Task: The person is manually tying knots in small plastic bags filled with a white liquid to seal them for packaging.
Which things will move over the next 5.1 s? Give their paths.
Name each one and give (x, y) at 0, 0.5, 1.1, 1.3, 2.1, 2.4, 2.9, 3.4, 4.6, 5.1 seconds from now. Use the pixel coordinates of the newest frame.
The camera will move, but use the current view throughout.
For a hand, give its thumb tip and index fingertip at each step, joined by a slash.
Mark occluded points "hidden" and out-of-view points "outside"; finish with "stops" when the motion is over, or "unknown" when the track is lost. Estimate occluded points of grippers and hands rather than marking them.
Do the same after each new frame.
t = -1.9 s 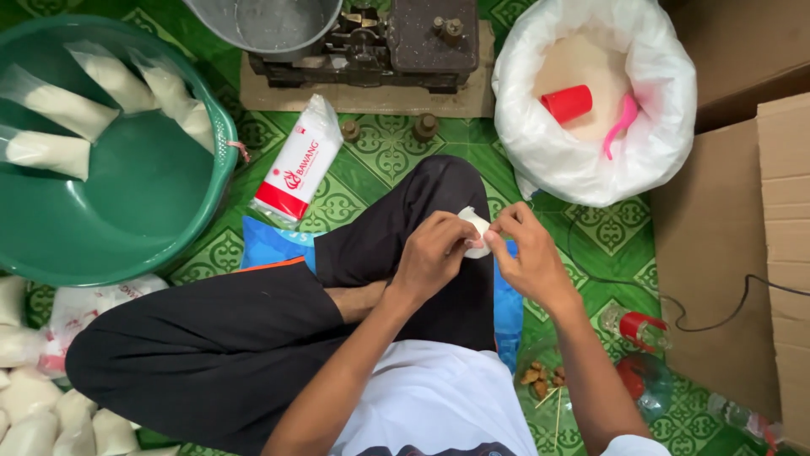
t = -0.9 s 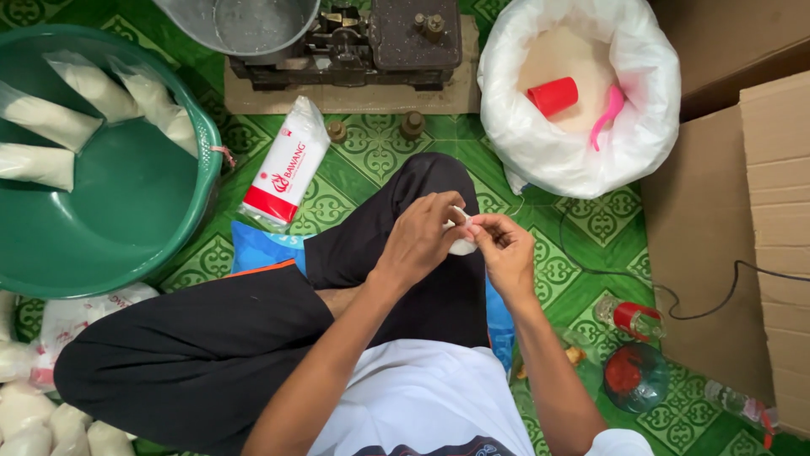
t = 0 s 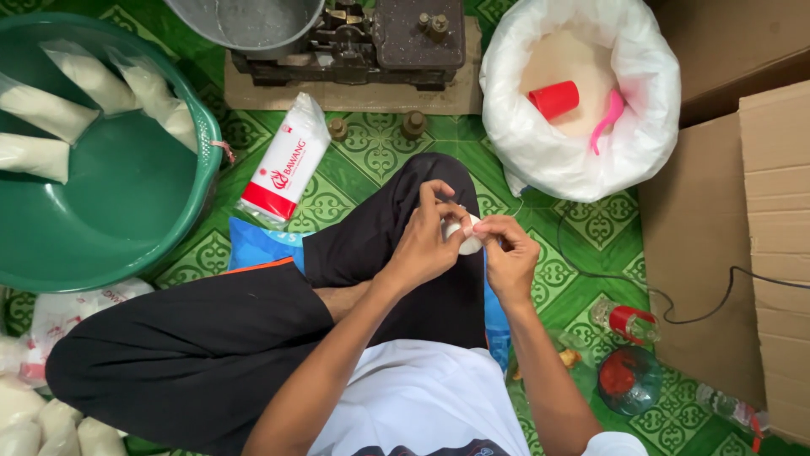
small plastic bag with white filling: (466, 236) (465, 236) (469, 230) (469, 231) (470, 233) (468, 232) (467, 230) (462, 231) (230, 340) (9, 454)
left hand: (467, 232)/(454, 199) (469, 240)/(458, 205) (468, 237)/(470, 206) (464, 233)/(476, 225) (464, 219)/(460, 220) (461, 220)/(457, 219) (462, 222)/(457, 220) (457, 217)/(447, 217) (255, 417)/(259, 445) (211, 455)/outside
right hand: (476, 224)/(475, 227) (478, 230)/(476, 233) (471, 237)/(478, 239) (470, 239)/(478, 240) (472, 238)/(478, 246) (470, 242)/(478, 243) (464, 237)/(471, 244) (440, 252)/(474, 219) (242, 301)/(200, 295) outside

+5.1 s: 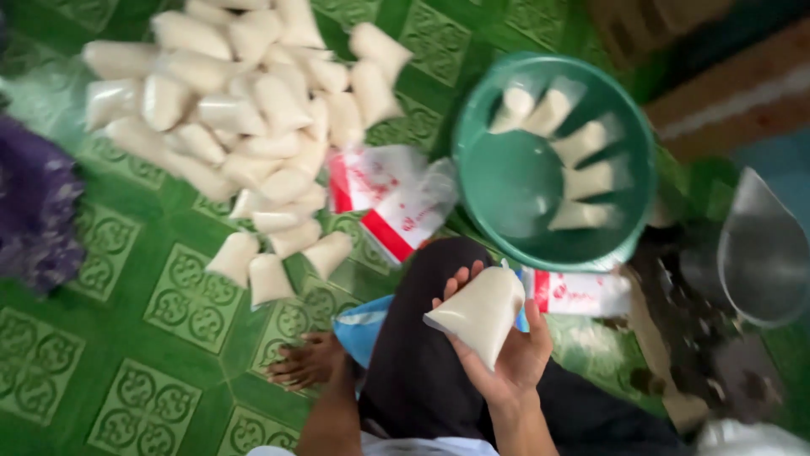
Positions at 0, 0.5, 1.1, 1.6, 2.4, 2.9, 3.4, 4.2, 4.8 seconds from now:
small plastic bag with white filling: (482, 313) (345, 228) (334, 210) stops
small plastic bag with white filling: (580, 215) (580, 215) (580, 215) (580, 215) (580, 215) (580, 215) (600, 214) (680, 248) outside
left hand: (301, 333)/(282, 349) (303, 335)/(282, 350) (304, 331)/(282, 346) (308, 335)/(285, 344) (343, 243)/(309, 246) (664, 206)/(665, 205) (612, 219)/(623, 195) (702, 245)/(697, 252) outside
right hand: (526, 305)/(476, 267) (357, 210)/(349, 209) (324, 224)/(344, 207) (339, 339)/(329, 314) (643, 436)/(681, 441) (643, 428)/(676, 429) (639, 423)/(668, 417) (640, 420)/(668, 419) outside/(748, 448)

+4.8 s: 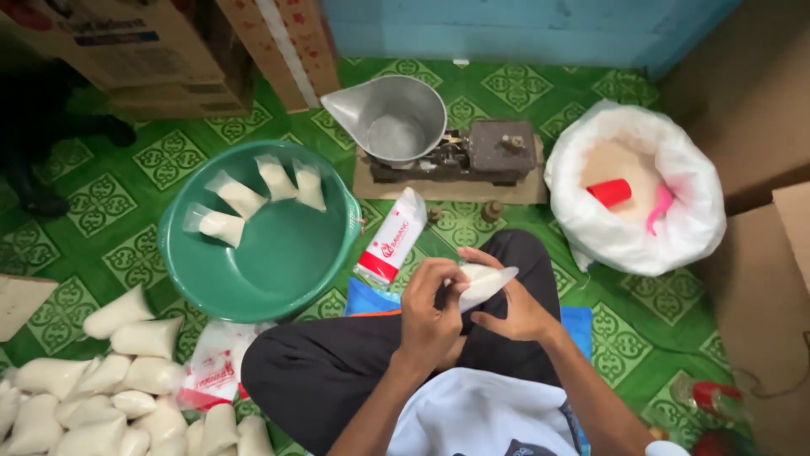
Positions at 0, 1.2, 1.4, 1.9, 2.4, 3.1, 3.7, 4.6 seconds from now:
small plastic bag with white filling: (480, 284) (460, 296) (447, 299) (444, 318) (440, 330) (445, 332) (442, 355) (488, 391)
left hand: (463, 275)/(461, 285) (493, 319)/(458, 278) (481, 322)/(453, 287) (465, 336)/(436, 304) (466, 360)/(447, 315) (470, 341)/(454, 325) (472, 356)/(454, 346) (504, 410)/(487, 369)
right hand: (465, 318)/(469, 249) (463, 322)/(473, 281) (465, 323)/(465, 276) (476, 330)/(452, 278) (469, 327)/(468, 329) (446, 374)/(431, 285) (427, 325)/(469, 325) (479, 369)/(542, 347)

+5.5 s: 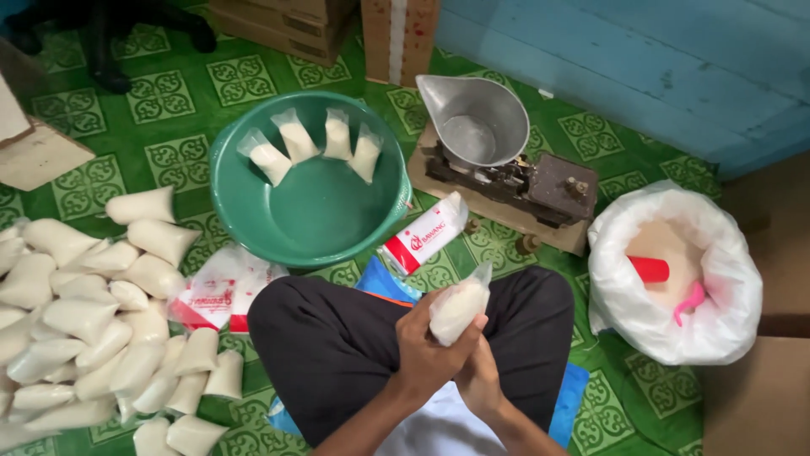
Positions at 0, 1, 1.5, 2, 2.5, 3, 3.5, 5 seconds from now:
small plastic bag with white filling: (457, 310) (441, 343) (456, 333) (462, 317) (462, 341) (477, 349) (534, 365) (603, 309)
left hand: (483, 321)/(458, 292) (471, 375)/(465, 327) (484, 362)/(476, 317) (492, 334)/(480, 315) (494, 353)/(472, 337) (506, 363)/(489, 344) (548, 388)/(533, 348) (588, 303)/(584, 301)
right hand: (473, 330)/(449, 309) (455, 303)/(444, 286) (497, 322)/(491, 320) (507, 331)/(493, 277) (449, 303)/(494, 312) (470, 292)/(517, 313) (550, 322)/(611, 326) (629, 296)/(628, 305)

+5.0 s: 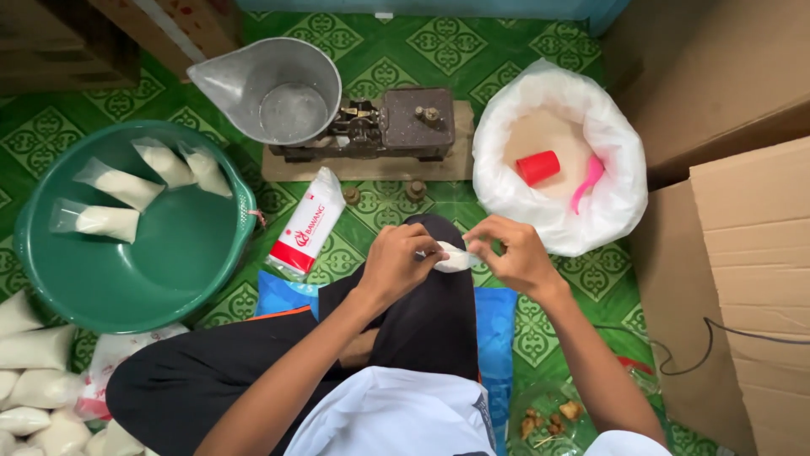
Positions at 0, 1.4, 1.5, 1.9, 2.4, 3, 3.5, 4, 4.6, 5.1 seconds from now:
small plastic bag with white filling: (452, 258) (459, 256) (458, 256) (457, 258) (456, 260) (455, 263) (447, 266) (450, 283) (456, 261) (450, 281)
left hand: (444, 255)/(438, 255) (449, 253)/(442, 252) (448, 255)/(440, 255) (443, 256)/(436, 252) (444, 251)/(440, 250) (441, 251)/(441, 249) (432, 251)/(441, 250) (425, 274)/(424, 279) (443, 258)/(428, 265) (439, 274)/(432, 272)
right hand: (462, 241)/(472, 246) (461, 256)/(463, 253) (462, 259)/(464, 254) (463, 262)/(468, 258) (452, 269)/(462, 251) (466, 257)/(471, 255) (453, 263)/(462, 250) (464, 278)/(465, 272) (466, 265)/(473, 265) (458, 276)/(472, 288)

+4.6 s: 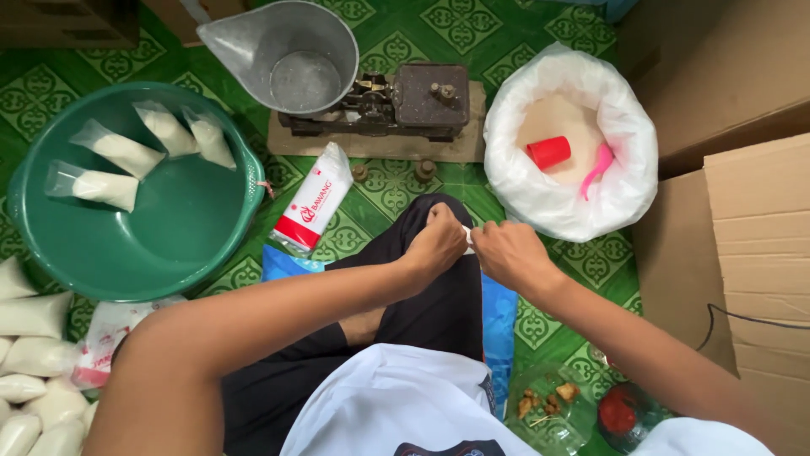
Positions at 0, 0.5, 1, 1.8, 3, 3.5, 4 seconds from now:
small plastic bag with white filling: (468, 242) (461, 262) (461, 278) (468, 276) (465, 229) (485, 276) (533, 390)
left hand: (456, 238)/(440, 244) (450, 254)/(442, 252) (457, 263)/(459, 282) (470, 267)/(480, 288) (462, 231)/(443, 234) (546, 255)/(528, 250) (497, 383)/(456, 357)
right hand: (478, 246)/(485, 246) (471, 256)/(483, 269) (467, 264)/(482, 278) (474, 271)/(484, 281) (461, 243)/(463, 254) (511, 228)/(525, 232) (509, 257)/(510, 246)

